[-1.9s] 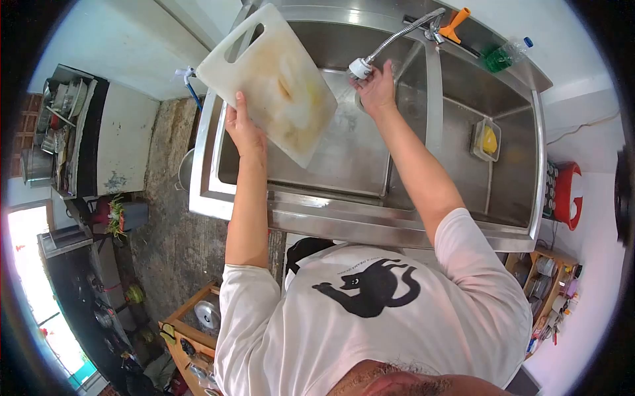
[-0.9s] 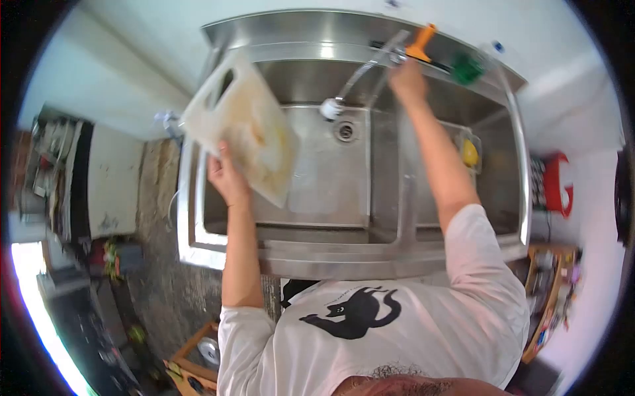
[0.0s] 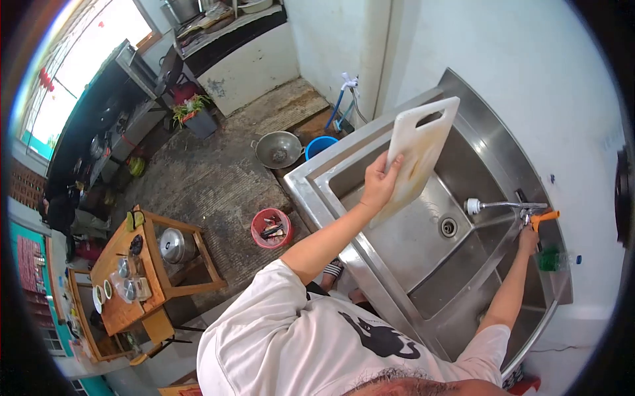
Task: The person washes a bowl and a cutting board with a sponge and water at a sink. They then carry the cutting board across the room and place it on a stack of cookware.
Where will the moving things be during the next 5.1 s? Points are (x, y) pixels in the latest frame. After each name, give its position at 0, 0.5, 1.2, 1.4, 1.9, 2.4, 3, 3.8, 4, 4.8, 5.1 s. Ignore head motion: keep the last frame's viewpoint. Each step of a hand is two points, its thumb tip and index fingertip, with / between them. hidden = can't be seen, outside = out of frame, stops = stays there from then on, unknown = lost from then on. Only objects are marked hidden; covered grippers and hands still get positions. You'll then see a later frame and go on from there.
white plastic cutting board: (417, 158) (462, 160) (457, 172) (462, 148) (296, 58) (265, 158) (253, 178) (236, 126) (232, 114) (238, 16) outside
left hand: (401, 159)/(402, 152) (399, 209)/(402, 188) (350, 297)/(356, 283) (259, 277)/(263, 269) (224, 313)/(226, 317) (196, 303)/(200, 305) (83, 190)/(94, 172) (80, 126)/(80, 94) (111, 89)/(117, 84) (172, 105)/(173, 109) (184, 47)/(186, 49)
right hand: (532, 225)/(531, 234) (475, 114)/(473, 141) (481, 167)/(480, 160) (471, 147)/(478, 121) (160, 61)/(179, 33) (205, 164)/(208, 156) (198, 159)/(204, 157) (186, 103)/(194, 103) (186, 87)/(191, 86) outside outside

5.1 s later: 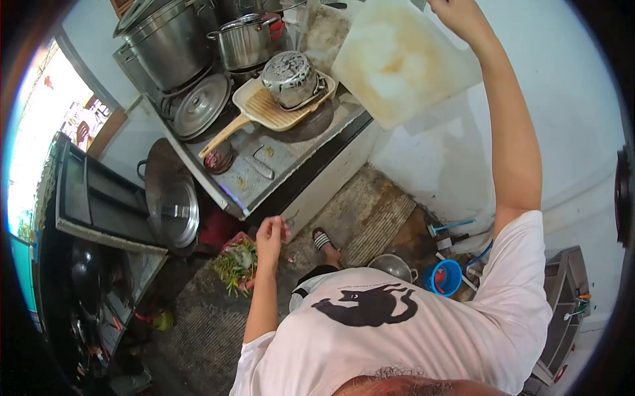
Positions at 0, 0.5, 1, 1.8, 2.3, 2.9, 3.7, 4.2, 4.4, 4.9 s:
white plastic cutting board: (403, 61) (361, 34) (340, 43) (329, 38) stops
left hand: (278, 217)/(285, 222) (255, 126)/(260, 131) (261, 120)/(262, 126) (264, 133)/(267, 139) (269, 204)/(273, 209) (279, 326)/(279, 330) (358, 316)/(359, 320) (354, 287)/(359, 293) (368, 288)/(369, 295) (396, 277)/(396, 281)
right hand: outside outside outside outside (326, 68)/(325, 63) (253, 242)/(247, 241) (259, 332)/(261, 331) (278, 332)/(279, 330) (292, 346)/(289, 344) (367, 365)/(362, 363)

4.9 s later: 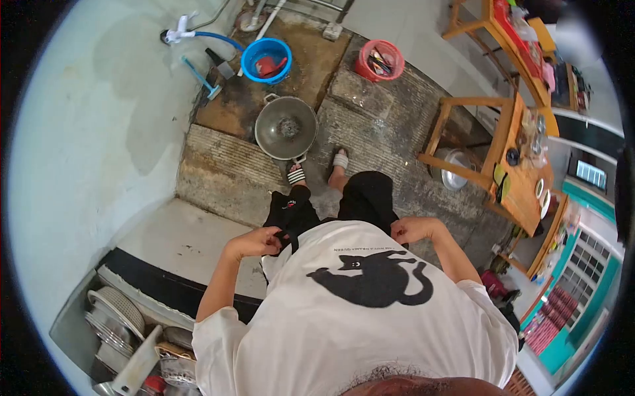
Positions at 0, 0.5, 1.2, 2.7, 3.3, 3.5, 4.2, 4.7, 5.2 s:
left hand: (279, 253)/(284, 242) (324, 208)/(326, 189) (352, 160)/(364, 138) (487, 97)/(490, 93) (468, 13)/(467, 12) (456, 3)/(455, 0) outside outside outside
right hand: (396, 245)/(394, 242) (416, 150)/(415, 148) (443, 136)/(441, 137) (506, 142)/(501, 141) (509, 53)/(507, 56) (502, 18)/(499, 21) unknown

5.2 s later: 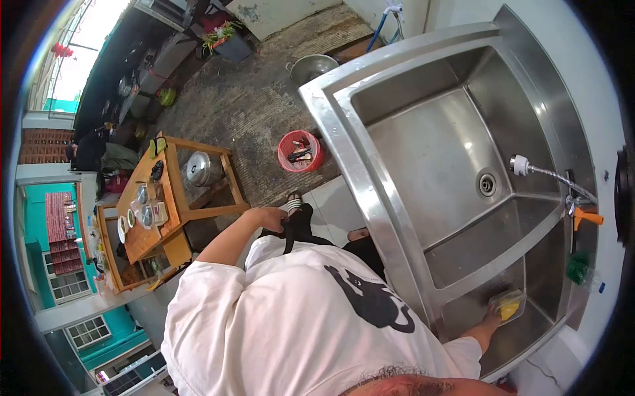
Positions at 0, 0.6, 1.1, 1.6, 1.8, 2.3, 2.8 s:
clear plastic tub with yellow sponge: (507, 307) (517, 349) (461, 113) (242, 31) (238, 43) (250, 61) (253, 63)
left hand: (280, 232)/(285, 222) (228, 195)/(229, 198) (206, 180)/(209, 182) (193, 154)/(196, 155) (179, 145)/(182, 146) (174, 108)/(177, 108) (166, 73)/(170, 75)
right hand: (505, 311)/(501, 308) (507, 366)/(510, 357) (461, 180)/(463, 173) (239, 39)/(244, 42) (235, 49)/(240, 51) (245, 68)/(250, 72) (243, 71)/(249, 75)

